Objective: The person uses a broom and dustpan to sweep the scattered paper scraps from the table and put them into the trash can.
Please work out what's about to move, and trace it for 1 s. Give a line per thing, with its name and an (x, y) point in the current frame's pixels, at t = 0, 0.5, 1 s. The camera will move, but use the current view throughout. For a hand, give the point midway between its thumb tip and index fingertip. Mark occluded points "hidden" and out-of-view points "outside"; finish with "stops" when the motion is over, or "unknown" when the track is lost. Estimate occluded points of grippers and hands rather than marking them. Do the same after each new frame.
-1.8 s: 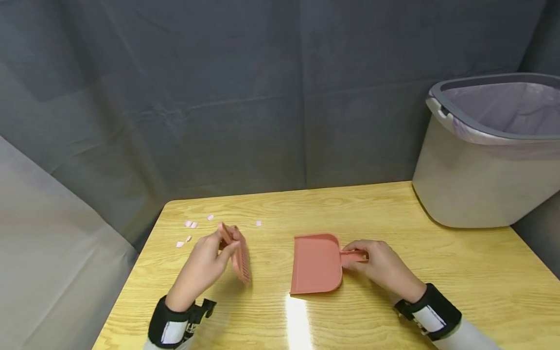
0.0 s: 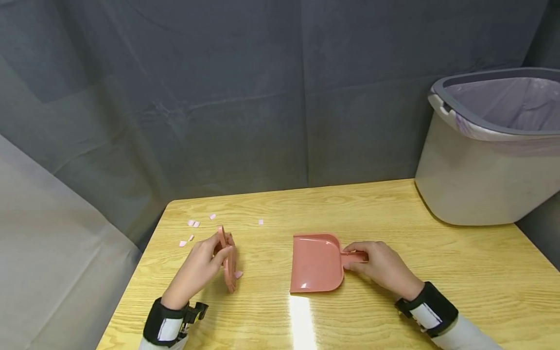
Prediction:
small pink hand broom: (227, 261) (227, 241) hidden
pink paper scrap: (238, 275) (235, 258) (240, 251)

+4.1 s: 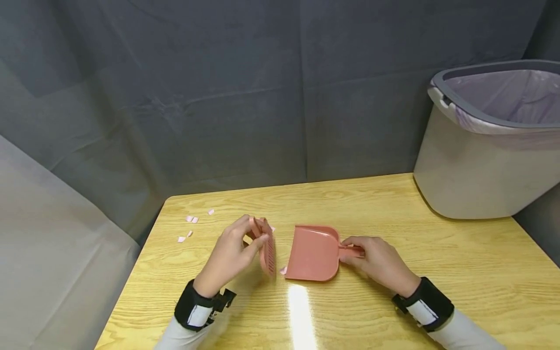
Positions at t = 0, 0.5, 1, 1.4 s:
small pink hand broom: (266, 246) (257, 221) (272, 239) hidden
pink paper scrap: (273, 228) (273, 228) (279, 249) (281, 256)
left hand: (266, 238) (261, 223) (270, 238) unknown

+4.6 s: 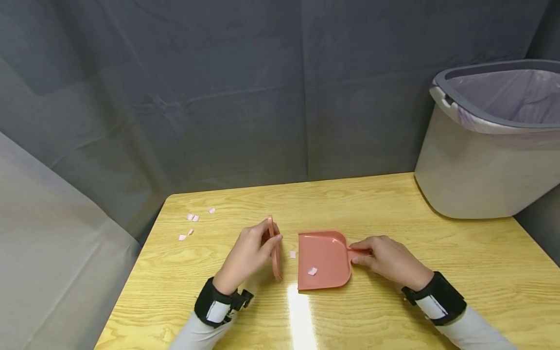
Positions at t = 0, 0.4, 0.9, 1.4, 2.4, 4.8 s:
small pink hand broom: (276, 250) (289, 253) (262, 253) (288, 263) (258, 253) (259, 253)
pink paper scrap: (292, 255) (303, 264) (303, 265) (303, 265) (303, 265) hidden
left hand: (282, 236) (288, 235) (271, 237) (292, 246) (267, 240) (267, 237)

